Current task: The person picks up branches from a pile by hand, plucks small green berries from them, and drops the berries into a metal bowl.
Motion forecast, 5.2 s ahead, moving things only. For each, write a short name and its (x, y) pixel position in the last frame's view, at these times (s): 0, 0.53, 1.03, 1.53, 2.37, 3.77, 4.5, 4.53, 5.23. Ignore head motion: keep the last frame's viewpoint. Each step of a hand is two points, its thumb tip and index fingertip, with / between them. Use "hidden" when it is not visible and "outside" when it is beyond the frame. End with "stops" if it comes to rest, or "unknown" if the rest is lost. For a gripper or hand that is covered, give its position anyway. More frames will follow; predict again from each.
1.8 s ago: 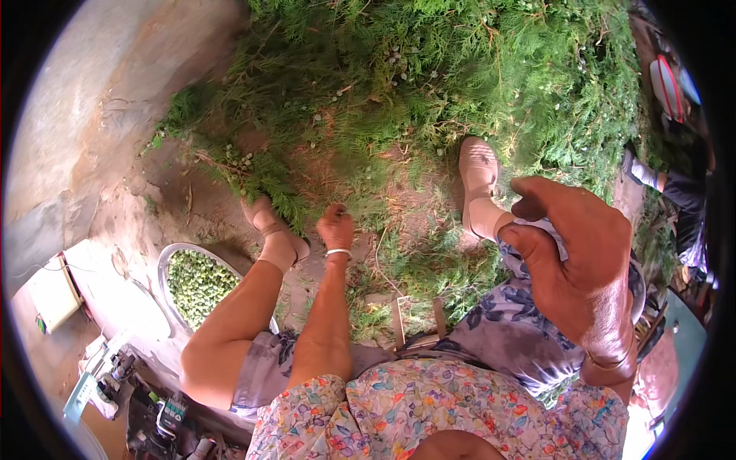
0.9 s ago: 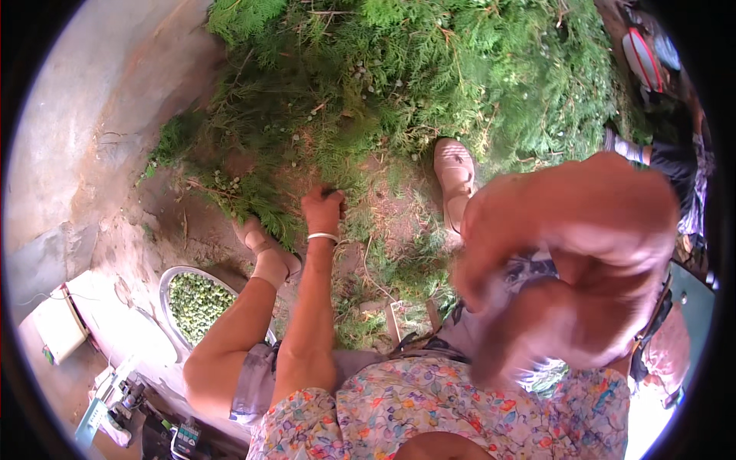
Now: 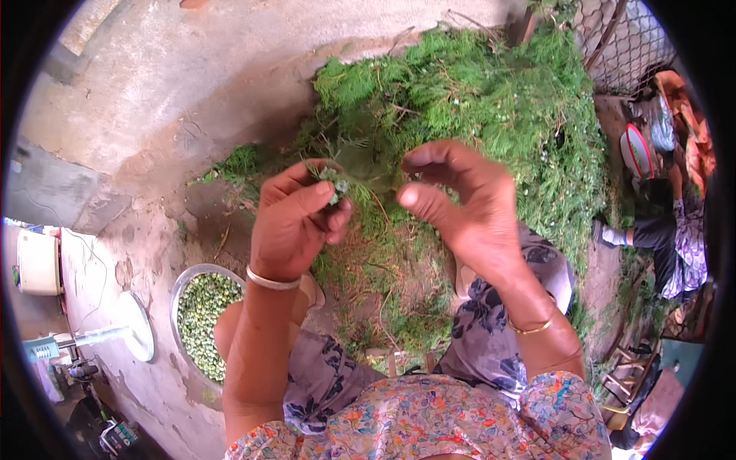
small cypress sprig: (337, 182) (386, 195) (404, 183) (406, 187) hidden hidden hidden hidden hidden
leafy cypress branch with berries: hidden hidden hidden hidden hidden (382, 247) (376, 245) (377, 241) (383, 159)
left hand: (324, 184)/(332, 167) (373, 199)/(376, 193) (345, 196)/(353, 186) (360, 212)/(369, 212) (194, 306)/(189, 304) (366, 249)/(372, 241) (364, 264)/(358, 251) (364, 258)/(359, 245) (354, 180)/(353, 184)
right hand: (397, 196)/(409, 168) (403, 197)/(399, 198) (425, 187)/(426, 193) (441, 193)/(438, 189) (492, 189)/(498, 187) (504, 243)/(502, 218) (474, 232)/(473, 222) (475, 232)/(473, 220) (416, 213)/(430, 217)

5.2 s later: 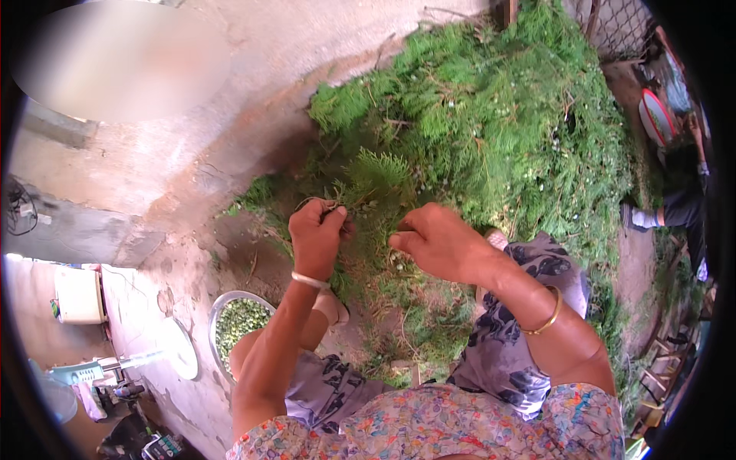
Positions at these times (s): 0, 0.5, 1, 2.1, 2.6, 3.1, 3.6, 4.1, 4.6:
leafy cypress branch with berries: (370, 184) (386, 173) (369, 182) (372, 192) (357, 193) (385, 192) (394, 198) stops
left hand: (344, 209)/(345, 212) (386, 257)/(394, 237) (336, 220)/(323, 206) (349, 211)/(341, 202) (313, 201)/(327, 207) (359, 220)/(349, 191) (392, 227)/(376, 207) (341, 205)/(351, 200) (382, 217)/(373, 203)
right hand: (399, 239)/(417, 239) (388, 189)/(400, 183) (378, 209)/(375, 191) (378, 228)/(367, 213) (380, 228)/(375, 222) (394, 232)/(389, 228) (406, 237)/(404, 238) (400, 235)/(401, 234) (397, 228)/(402, 228)

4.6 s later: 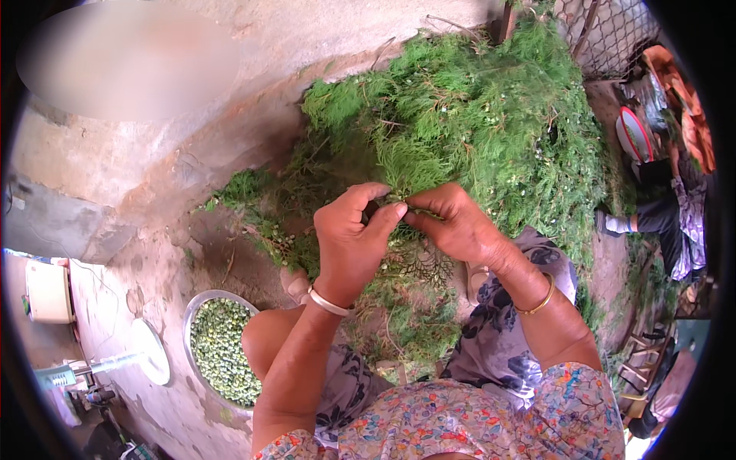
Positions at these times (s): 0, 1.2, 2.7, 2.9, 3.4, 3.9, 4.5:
left hand: (396, 208)/(389, 194) (390, 207)/(384, 191) (396, 205)/(388, 203) (392, 212)/(387, 210) (390, 209)/(376, 189) (408, 217)/(404, 202) (389, 206)/(391, 199)
right hand: (409, 220)/(413, 220) (416, 185)/(413, 191) (410, 211)/(413, 212) (408, 216)/(408, 212) (409, 222)/(405, 219) (405, 206)/(409, 214) (413, 197)/(412, 200)

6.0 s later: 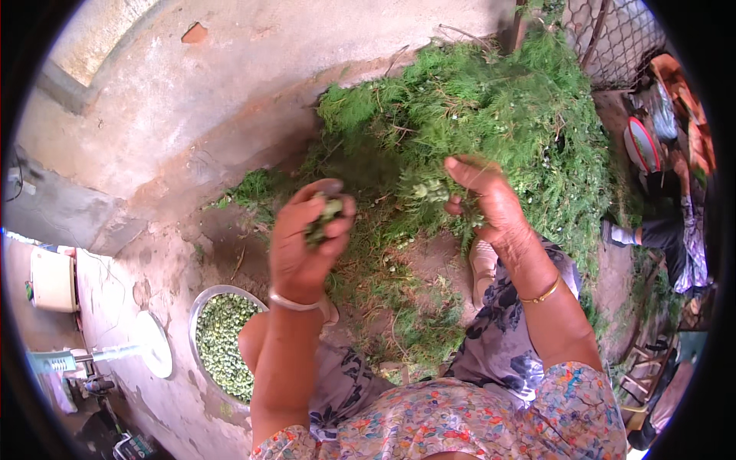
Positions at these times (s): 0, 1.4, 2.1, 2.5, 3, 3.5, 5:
left hand: (308, 197)/(326, 184) (462, 360)/(410, 322) (443, 258)/(426, 251) (425, 293)/(418, 291) (415, 231)/(400, 210) (410, 227)/(385, 201) (338, 210)/(363, 210)
right hand: (450, 155)/(449, 165) (416, 197)/(417, 193) (419, 207)/(421, 219) (443, 176)/(439, 184) (441, 181)/(441, 195) (428, 186)/(429, 197) (443, 177)/(443, 187)

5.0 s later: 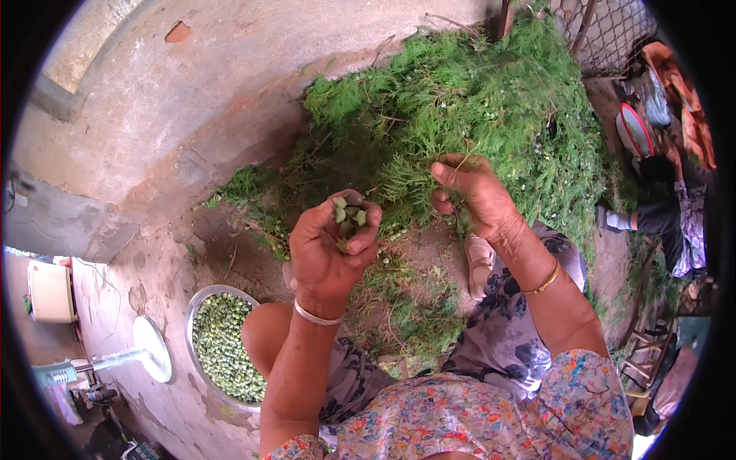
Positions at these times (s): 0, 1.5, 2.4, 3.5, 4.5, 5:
leafy cypress branch with berries: (416, 179) (446, 180) hidden hidden hidden hidden
left hand: (325, 201)/(351, 201) (221, 306)/(202, 284) (378, 257)/(378, 250) (379, 267)/(378, 269) (382, 258)/(384, 258) (388, 244)/(389, 245)
right hand: (432, 164)/(433, 174) (443, 243)/(456, 234) (476, 259)/(485, 223) (476, 265)/(483, 227) (477, 270)/(483, 226) (478, 262)/(480, 228)

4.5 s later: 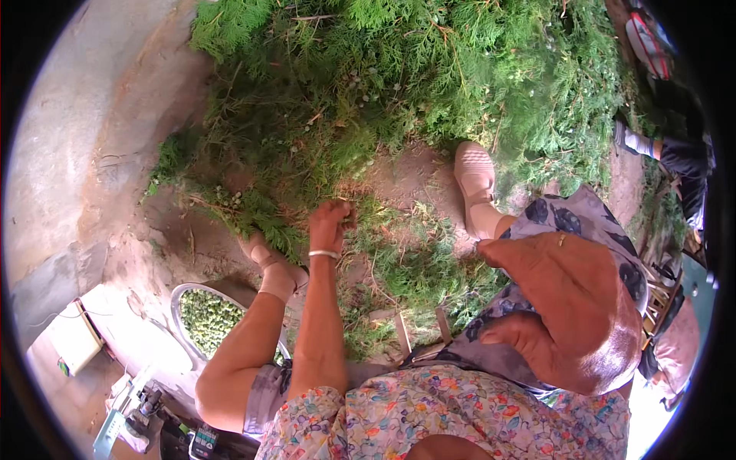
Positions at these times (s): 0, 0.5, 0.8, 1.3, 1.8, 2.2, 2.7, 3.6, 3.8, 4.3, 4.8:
small cypress sprig with berries: hidden hidden (381, 193) (395, 262) (399, 311) (392, 296) (394, 310) (405, 288) (410, 289) (402, 270) (402, 281)
left hand: (345, 206)/(348, 203) (350, 184)/(351, 185) (360, 200)/(361, 202) (377, 265)/(383, 269) (367, 269)/(397, 273) (354, 293)/(385, 241) (343, 307)/(392, 236) (357, 259)/(394, 237) (360, 278)/(405, 245) (366, 237)/(384, 220) (329, 273)/(350, 248)
right hand: (477, 354)/(497, 250) (480, 333)/(490, 247) (475, 258)/(465, 230) (433, 262)/(425, 250) (422, 290)/(411, 277) (433, 273)/(422, 260) (430, 276)/(425, 271) (449, 259)/(445, 249) (446, 258)/(443, 250) (429, 253)/(429, 244) (434, 226)/(424, 233)

